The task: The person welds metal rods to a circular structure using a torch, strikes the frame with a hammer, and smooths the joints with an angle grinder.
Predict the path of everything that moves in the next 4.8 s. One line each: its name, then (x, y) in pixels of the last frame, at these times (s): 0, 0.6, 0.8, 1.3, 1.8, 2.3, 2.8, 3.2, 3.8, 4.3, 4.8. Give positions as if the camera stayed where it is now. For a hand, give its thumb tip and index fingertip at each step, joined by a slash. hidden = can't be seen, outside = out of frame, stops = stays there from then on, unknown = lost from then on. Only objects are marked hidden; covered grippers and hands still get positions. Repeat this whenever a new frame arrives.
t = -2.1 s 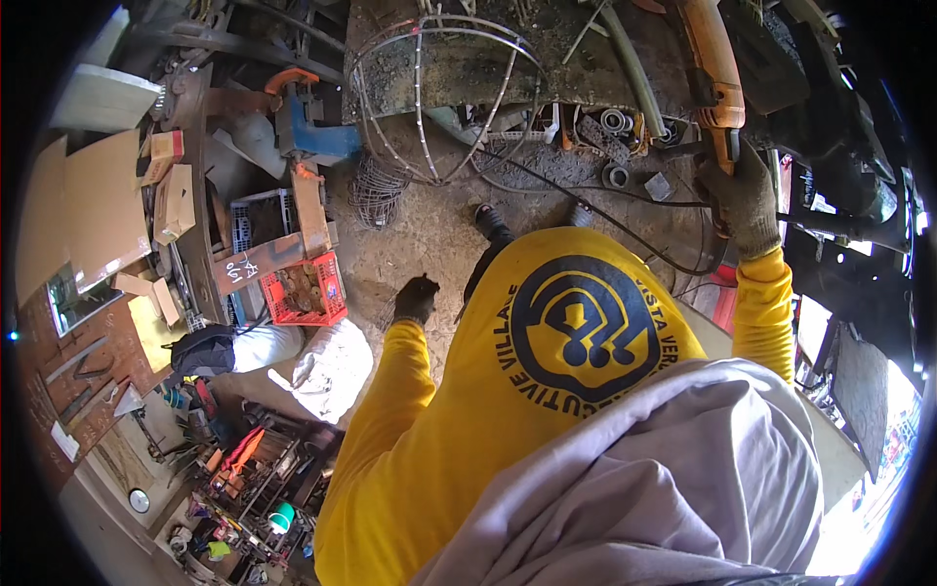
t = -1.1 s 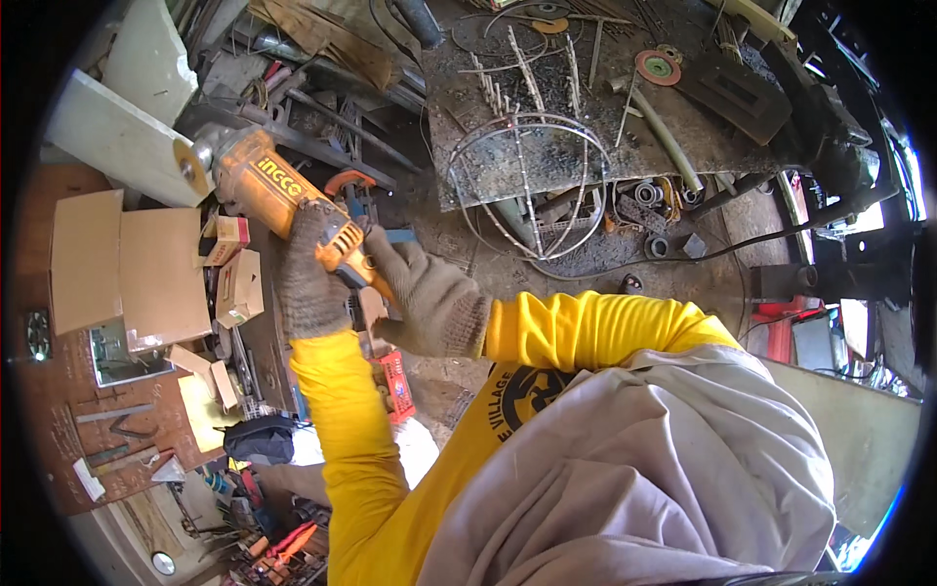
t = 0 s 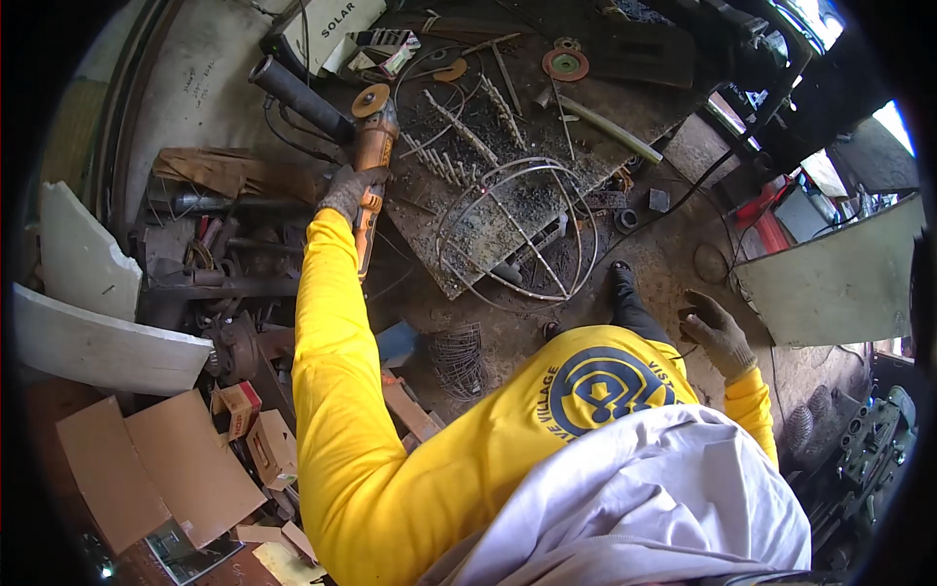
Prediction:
orange angle grinder: (372, 161) (368, 158) (364, 163) (369, 164) (368, 221) stops
short metal rod: (564, 125) (564, 125) (564, 125) (564, 125) (564, 125) (574, 153) (585, 188) (595, 224) (574, 231) (563, 158) (560, 136)
left hand: (385, 173)/(367, 179) (376, 163)/(364, 165) (375, 157)/(356, 164) (380, 150)/(351, 153) (352, 221)/(325, 225) (590, 298)/(573, 285) (631, 298)/(612, 287) (640, 289)/(595, 259) (595, 325)/(560, 303) (552, 263)/(529, 231) (547, 247)/(524, 214)
right hand: (689, 319)/(686, 295) (684, 307)/(682, 289) (687, 321)/(687, 302) (694, 318)/(697, 296) (637, 184)/(635, 165) (530, 118)/(551, 113) (573, 95)/(574, 105) (610, 262)/(609, 267) (608, 202)/(593, 194) (587, 154)/(573, 139) (580, 190)/(561, 167)

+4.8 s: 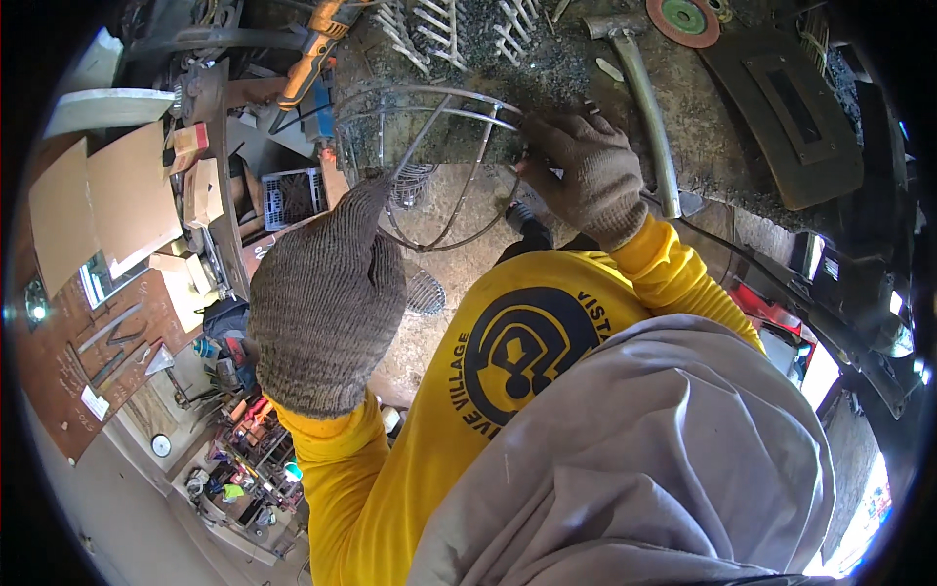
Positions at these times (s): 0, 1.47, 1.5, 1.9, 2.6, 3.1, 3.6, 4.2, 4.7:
short metal rod: (411, 149) (423, 114) (423, 113) (421, 114) (409, 115) (407, 118) (417, 106) (423, 115) (425, 117)
left hand: (356, 243)/(372, 182) (405, 205)/(383, 167) (405, 206)/(382, 168) (393, 203)/(376, 179) (370, 194)/(358, 168) (387, 207)/(378, 172) (394, 206)/(389, 170) (388, 212)/(376, 188) (392, 207)/(376, 178)

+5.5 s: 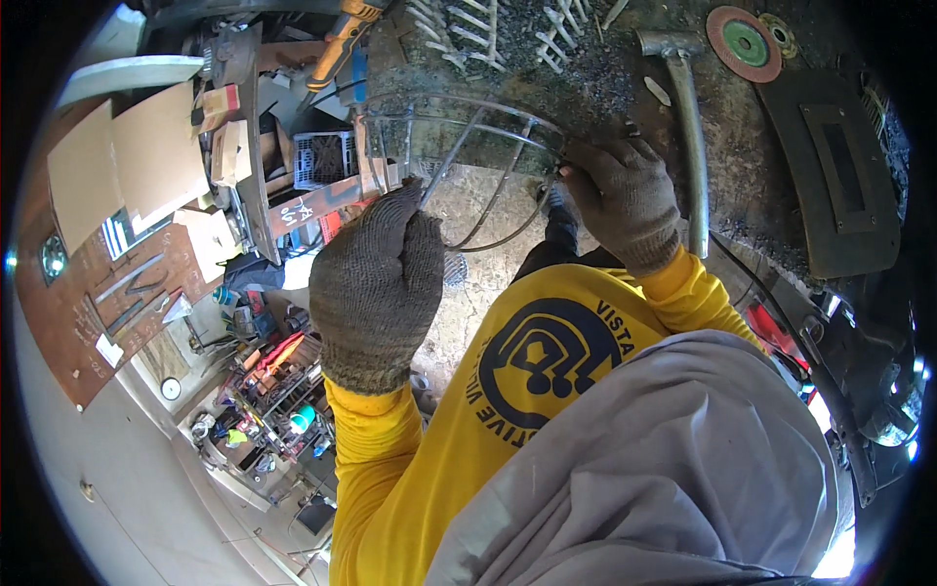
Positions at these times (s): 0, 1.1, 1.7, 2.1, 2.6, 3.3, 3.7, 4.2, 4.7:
short metal rod: (447, 161) hidden hidden hidden hidden (419, 131) (422, 126) stops
welding electrode holder: (834, 403) hidden (861, 375) (873, 438) (861, 372) (748, 189) (725, 168) (718, 166) (715, 166)
round wire frame: (463, 167) (458, 143) stops
left hand: (425, 220)/(413, 188) (421, 175)/(415, 155) (421, 151)/(409, 119) (431, 134)/(414, 110) (421, 143)/(402, 118) (395, 183)/(392, 154) stops
right hand: (574, 173)/(574, 154) (802, 334)/(810, 347) (833, 335)/(839, 347) (866, 391)/(867, 392) (783, 396)/(805, 336) (733, 272)/(745, 203) (717, 258)/(731, 193) stops

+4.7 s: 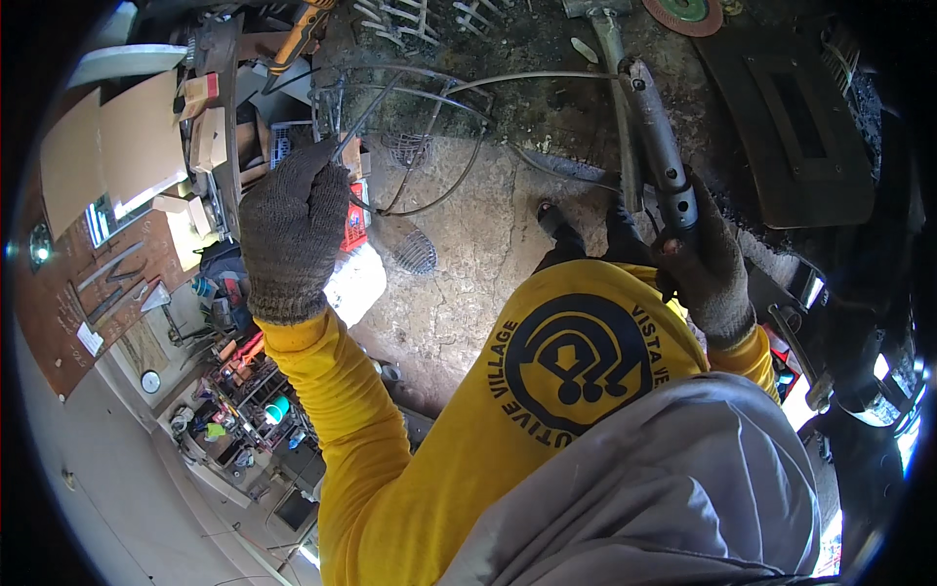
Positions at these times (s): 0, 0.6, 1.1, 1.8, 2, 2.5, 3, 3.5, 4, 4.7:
welding electrode holder: (660, 144) (676, 143) (677, 144) (695, 130) (671, 140) (659, 139) (659, 139) (657, 138) (653, 141) (668, 135)
right hand: (669, 241)/(684, 178) (679, 243)/(690, 181) (680, 240)/(692, 181) (690, 230)/(704, 169) (678, 235)/(688, 175) (674, 239)/(684, 177) (671, 240)/(685, 181) (671, 240)/(684, 178) (664, 245)/(666, 230) (673, 238)/(685, 173)

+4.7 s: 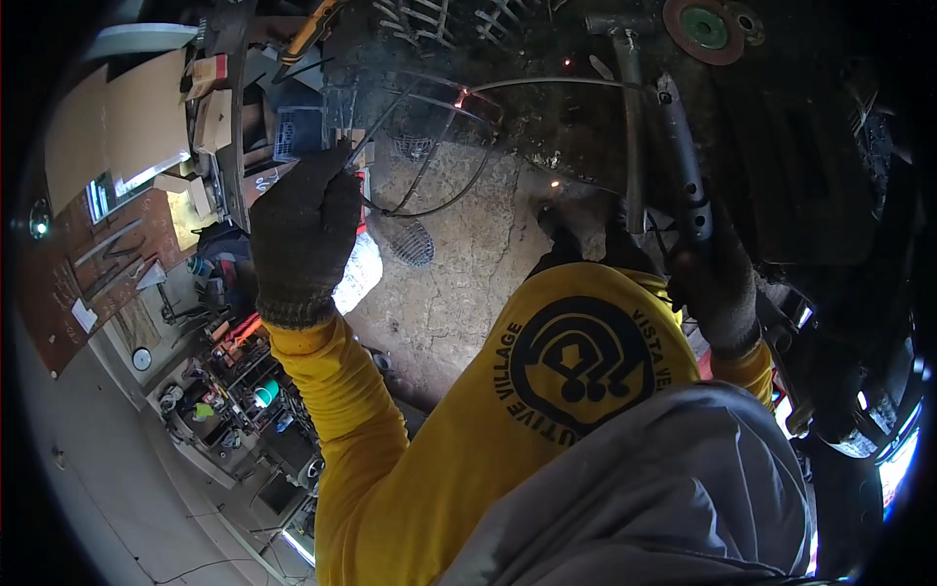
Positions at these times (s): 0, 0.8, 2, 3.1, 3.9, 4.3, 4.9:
short metal rod: (378, 126) hidden (380, 124) (392, 111) (376, 126) (368, 134) (378, 114)
welding electrode holder: (684, 155) (671, 161) (668, 153) hidden (669, 166) (657, 154) (681, 149)
left hand: (347, 179)/(346, 148) (332, 185)/(324, 177) (347, 177)/(345, 149) (342, 178)/(341, 153) (345, 175)/(341, 153) (343, 183)/(338, 166) (336, 175)/(337, 145)
right hand: (682, 257)/(697, 193) (669, 258)/(673, 231) (673, 254)/(687, 191) (722, 243)/(686, 234) (662, 256)/(671, 205) (662, 259)/(662, 248) (705, 238)/(683, 205)

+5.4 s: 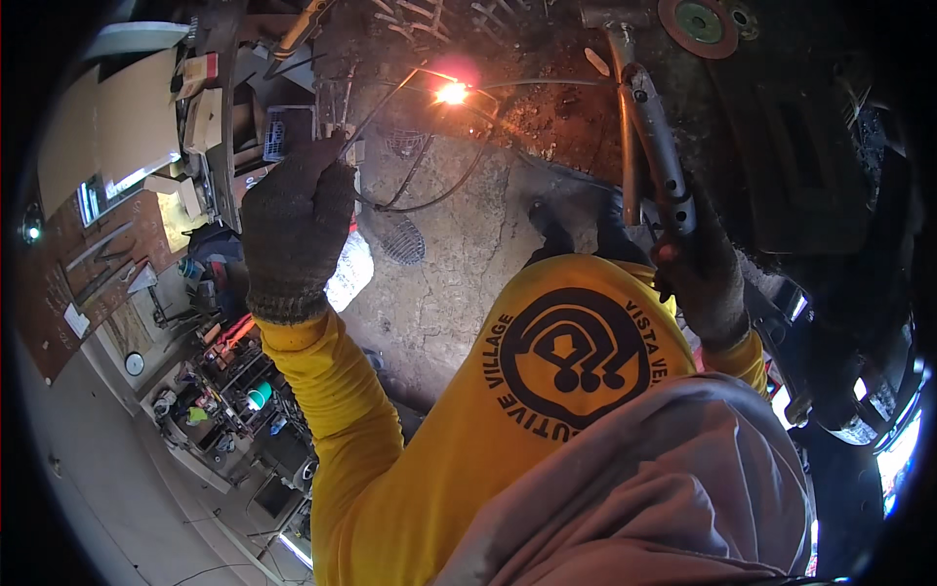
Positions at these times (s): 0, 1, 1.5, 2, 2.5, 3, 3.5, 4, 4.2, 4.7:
short metal rod: (376, 113) (381, 104) (383, 99) (392, 103) (410, 126) (484, 161) hidden hidden hidden hidden
welding electrode holder: (662, 146) (658, 149) (696, 142) (708, 160) (723, 187) (722, 187) (725, 182) (725, 179) (724, 180) (724, 189)
round wire frame: (406, 135) (406, 135) (406, 135) (406, 135) (406, 135) (406, 135) (444, 130) stops
left hand: (340, 166)/(343, 137) (311, 171)/(306, 148) (335, 167)/(335, 142) (364, 148)/(360, 126) (371, 181)/(371, 155) (455, 200)/(449, 177) (483, 160)/(472, 132) (483, 179)/(477, 150) (474, 180)/(468, 162) (478, 188)/(473, 169)
right hand: (663, 253)/(678, 184) (657, 252)/(659, 236) (679, 242)/(698, 179) (684, 254)/(705, 193) (689, 271)/(719, 213) (682, 275)/(713, 217) (689, 271)/(717, 213) (692, 266)/(719, 209) (690, 267)/(718, 211) (688, 274)/(715, 218)

